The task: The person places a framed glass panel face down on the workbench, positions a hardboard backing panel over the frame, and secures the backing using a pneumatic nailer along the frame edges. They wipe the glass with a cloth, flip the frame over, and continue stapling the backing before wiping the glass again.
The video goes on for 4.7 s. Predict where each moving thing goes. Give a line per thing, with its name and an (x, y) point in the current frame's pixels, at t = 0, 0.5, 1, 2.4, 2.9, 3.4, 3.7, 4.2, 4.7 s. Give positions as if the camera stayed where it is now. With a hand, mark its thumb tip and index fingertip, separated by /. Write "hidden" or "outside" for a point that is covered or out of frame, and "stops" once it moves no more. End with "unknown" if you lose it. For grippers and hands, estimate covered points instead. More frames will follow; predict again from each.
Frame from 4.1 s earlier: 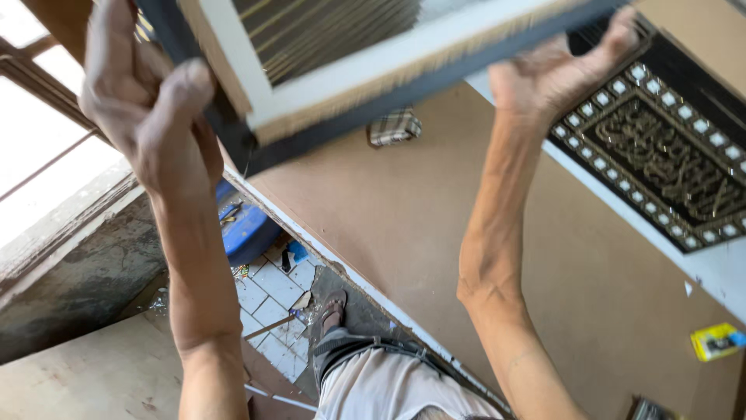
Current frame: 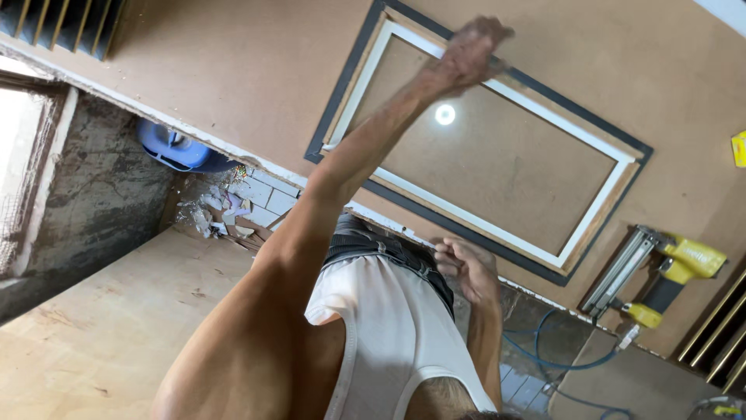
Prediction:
black picture frame with glass: (478, 142) (478, 142) (478, 142) (476, 158) (450, 156) (426, 154) (429, 135) (457, 137) (500, 142)
plaid cloth: hidden hidden (103, 34) (558, 116) (386, 97) (557, 209) (590, 221) (617, 205) (552, 125)
right hand: (459, 248)/(451, 242) (482, 231)/(477, 224) (452, 209)/(447, 189) (499, 177)/(529, 131) (345, 137)/(370, 96) (491, 217)/(536, 227) (497, 214)/(530, 224) (512, 197)/(560, 181) (449, 155)/(485, 107)

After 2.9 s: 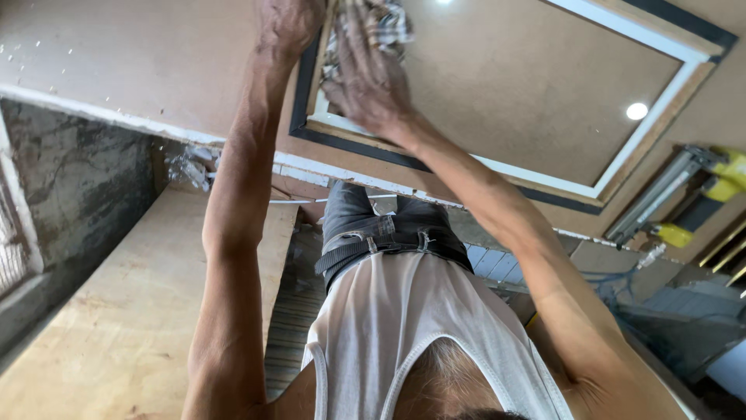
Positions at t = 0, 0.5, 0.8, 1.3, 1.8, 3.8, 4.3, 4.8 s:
black picture frame with glass: (455, 73) (425, 74) (426, 47) (479, 46) (604, 43) stops
plaid cloth: (371, 41) (551, 150) (569, 149) (583, 110) (519, 49) outside stops
right hand: (326, 80)/(346, 16) (508, 146)/(559, 149) (515, 143)/(553, 146) (533, 121)/(593, 93) (458, 91)/(505, 24) unknown

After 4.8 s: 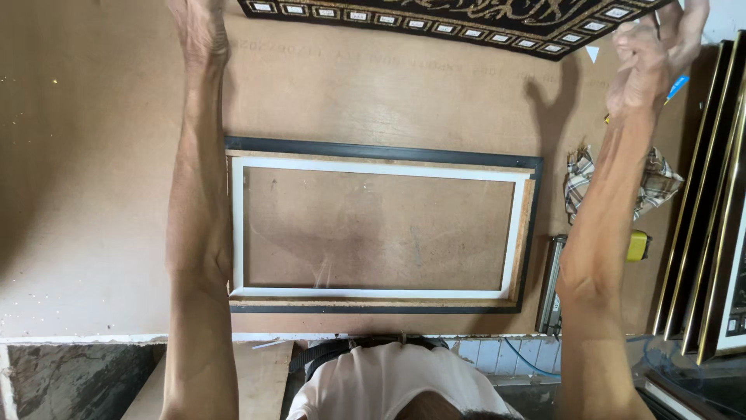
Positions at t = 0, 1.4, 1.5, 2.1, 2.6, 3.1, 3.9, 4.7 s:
hardboard backing panel with calligraphy front: (449, 19) (364, 234) (364, 221) (369, 227) (358, 231) (382, 214) (372, 224) (364, 219)
right hand: (627, 42)/outside (510, 290)/(528, 260) (507, 277)/(526, 247) (501, 274)/(526, 243) (504, 277)/(526, 245) (506, 269)/(529, 237) (493, 211)/(529, 162) (385, 208)/(426, 160)

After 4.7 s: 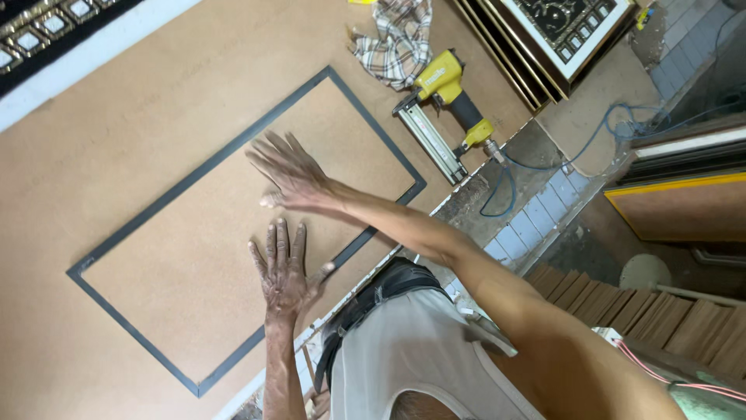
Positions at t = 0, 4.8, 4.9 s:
right hand: (261, 206)/(248, 145) (464, 135)/(454, 110) (456, 130)/(445, 105)

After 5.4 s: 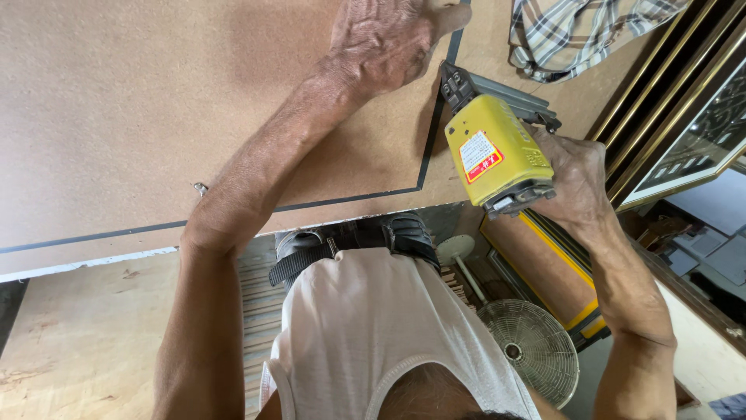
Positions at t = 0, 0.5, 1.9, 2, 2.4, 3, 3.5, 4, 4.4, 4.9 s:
hardboard backing panel with calligraphy front: (204, 99) (204, 99) (60, 87) (58, 85) (42, 84) (16, 83) outside outside stops
yellow pneumatic nailer: (498, 146) (535, 133) (527, 66) (517, 60) (352, 52) (349, 42) (219, 47) outside outside outside
left hand: (428, 31)/outside outside outside outside outside outside outside outside outside outside
right hand: (511, 161)/(522, 128) (499, 179)/(508, 150) (500, 107)/(507, 67) (485, 106)/(492, 67) (329, 114)/(333, 60) (327, 112)/(327, 53) (214, 138)/(203, 70) outside outside outside

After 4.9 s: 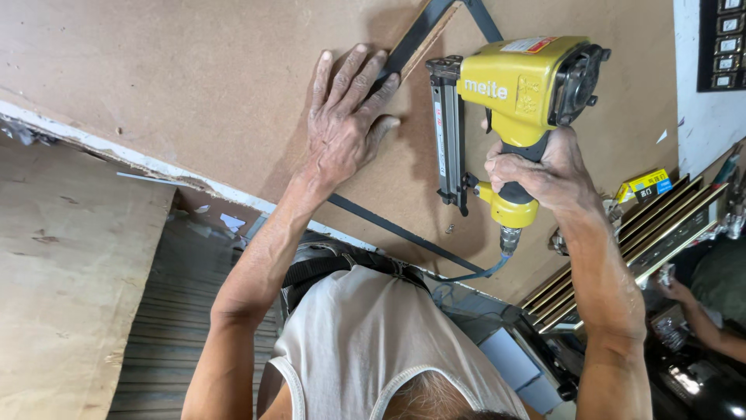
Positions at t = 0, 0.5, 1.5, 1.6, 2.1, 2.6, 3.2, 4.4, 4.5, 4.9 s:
yellow pneumatic nailer: (515, 123) (515, 117) (442, 187) (444, 195) (438, 245) (439, 260) (451, 296) (486, 317) stops
left hand: (397, 126)/(396, 81) (401, 122)/(402, 82) (357, 172)/(351, 141) (355, 171)/(349, 140) (347, 191)/(363, 173) (342, 186)/(356, 170) (399, 237)/(457, 218) (429, 261)/(468, 243) (436, 257)/(471, 246) (434, 257)/(466, 247)
right hand: (496, 165)/(491, 131) (496, 161)/(491, 126) (428, 228)/(426, 195) (431, 237)/(430, 203) (421, 279)/(424, 247) (425, 293)/(428, 265) (435, 321)/(436, 314) (465, 335)/(471, 316) (466, 335)/(473, 316) (471, 337)/(475, 320)

